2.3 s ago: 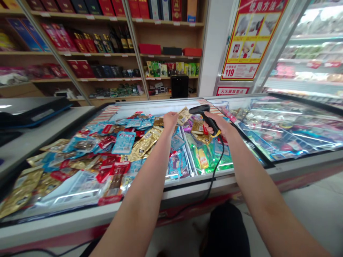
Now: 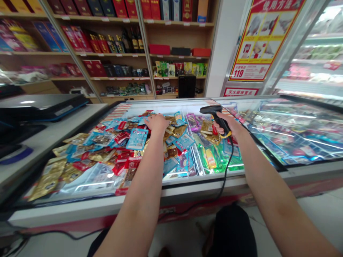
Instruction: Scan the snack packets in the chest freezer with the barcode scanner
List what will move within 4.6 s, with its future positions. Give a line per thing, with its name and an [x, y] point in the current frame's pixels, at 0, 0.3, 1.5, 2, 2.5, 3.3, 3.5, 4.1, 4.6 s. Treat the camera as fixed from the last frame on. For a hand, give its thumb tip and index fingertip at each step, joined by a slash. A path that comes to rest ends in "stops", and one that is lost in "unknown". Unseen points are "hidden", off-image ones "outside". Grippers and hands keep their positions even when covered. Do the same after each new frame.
black and yellow barcode scanner: [217, 116] [218, 115] [223, 113] [216, 115] [210, 118] [210, 119] [210, 119] [216, 114] [231, 108]
gold snack packet: [207, 126] [207, 126] [207, 122] [192, 114] [189, 114] [185, 115] [185, 115] [170, 108] [160, 117]
left hand: [168, 120]/[163, 118] [169, 120]/[164, 117] [204, 126]/[201, 123] [187, 117]/[185, 115] unknown
right hand: [216, 113]/[217, 121] [217, 112]/[219, 120] [221, 108]/[219, 115] [213, 112]/[215, 119] [207, 117]/[212, 126] [207, 118]/[212, 127] [207, 119]/[212, 127] [214, 110]/[214, 118] [235, 98]/[226, 108]

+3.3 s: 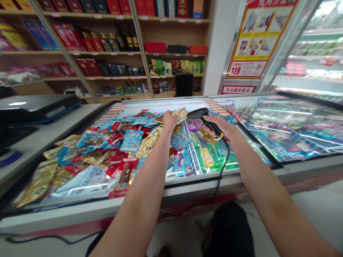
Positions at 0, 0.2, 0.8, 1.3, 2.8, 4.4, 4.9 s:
black and yellow barcode scanner: [205, 118] [205, 118] [211, 113] [226, 106] [220, 108] [211, 113] [210, 115]
gold snack packet: [181, 114] [181, 114] [165, 108] [155, 117] hidden hidden hidden
red snack packet: hidden hidden hidden [214, 128] [195, 115] [172, 111] hidden
left hand: [176, 117]/[175, 114] [176, 117]/[175, 114] [161, 112]/[158, 106] [182, 116]/[177, 111] [195, 122]/[193, 119] [173, 113]/[166, 104] [146, 119]/[142, 116]
right hand: [202, 117]/[208, 125] [202, 117]/[207, 125] [209, 108]/[210, 116] [230, 96]/[222, 106] [222, 102]/[215, 107] [211, 105]/[209, 116] [210, 108]/[207, 118]

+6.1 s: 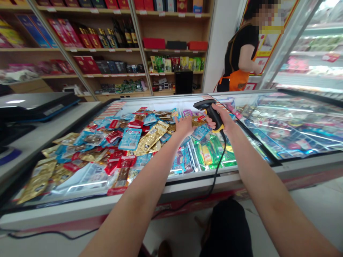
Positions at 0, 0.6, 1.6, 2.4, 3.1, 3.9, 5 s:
black and yellow barcode scanner: [211, 111] [211, 111] [207, 114] [208, 113] [210, 113] [210, 117] [204, 122]
gold snack packet: [197, 122] [196, 123] [183, 116] [174, 109] [135, 118] stops
blue snack packet: [202, 132] [202, 132] [202, 132] [202, 132] [202, 132] [197, 128] [179, 116]
left hand: [196, 127]/[191, 120] [198, 129]/[190, 121] [177, 116]/[178, 111] [168, 110]/[167, 106] [167, 117]/[163, 115] [198, 131]/[194, 125] [177, 115]/[174, 114]
right hand: [210, 103]/[207, 113] [211, 102]/[206, 113] [206, 107]/[206, 119] [207, 106]/[206, 117] [210, 106]/[207, 115] [210, 110]/[206, 119] [203, 116]/[201, 124]

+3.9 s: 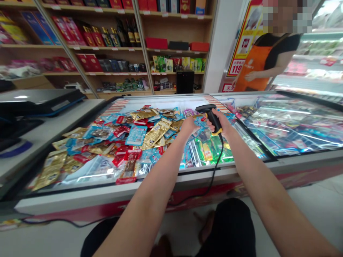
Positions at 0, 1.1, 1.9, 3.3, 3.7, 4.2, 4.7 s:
black and yellow barcode scanner: [211, 115] [206, 119] [206, 119] [222, 109] [224, 108] [220, 109] [219, 109]
blue snack packet: [199, 125] [182, 113] [182, 113] [153, 118] [157, 118] stops
left hand: [199, 128]/[195, 123] [179, 113]/[177, 112] [179, 113]/[176, 112] [169, 112]/[166, 109] [210, 123]/[196, 117] [210, 125]/[205, 114] [200, 119]/[200, 119]
right hand: [211, 108]/[208, 117] [205, 114]/[203, 122] [205, 114]/[203, 122] [226, 101]/[215, 107] [228, 101]/[217, 107] [225, 101]/[214, 107] [223, 101]/[213, 108]

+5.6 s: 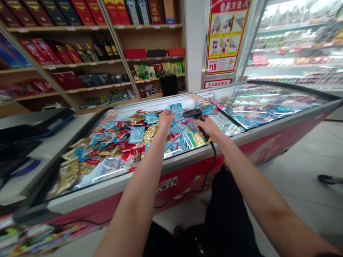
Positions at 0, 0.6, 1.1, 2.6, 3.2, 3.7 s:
black and yellow barcode scanner: [198, 119] [195, 120] [200, 118] [193, 113] [188, 114] [208, 108]
blue snack packet: [176, 111] [171, 113] [168, 117] [169, 126] stops
gold snack packet: hidden hidden hidden [178, 108] [171, 110] hidden
left hand: [175, 114]/[174, 112] [170, 116]/[169, 114] [165, 119]/[165, 116] [174, 112]/[174, 110] [168, 113]/[168, 111] [155, 112]/[152, 107]
right hand: [191, 121]/[198, 124] [188, 123]/[196, 128] [193, 119]/[199, 123] [189, 118]/[193, 118] [184, 120]/[189, 121] [203, 111]/[206, 112]

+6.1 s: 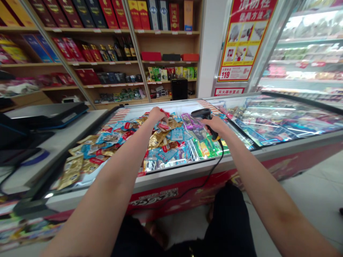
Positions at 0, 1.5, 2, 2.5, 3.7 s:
black and yellow barcode scanner: [206, 119] [236, 121] [233, 124] [218, 121] [210, 122]
red snack packet: [165, 114] [164, 123] [164, 123] [164, 123] hidden
blue snack packet: hidden [222, 131] [210, 124] [197, 117] [189, 116]
left hand: [163, 120]/[160, 114] [221, 128]/[218, 129] unknown
right hand: [201, 122]/[205, 125] [228, 122]/[232, 124] [226, 124]/[230, 126] [212, 126]/[219, 128] [204, 126]/[209, 126]

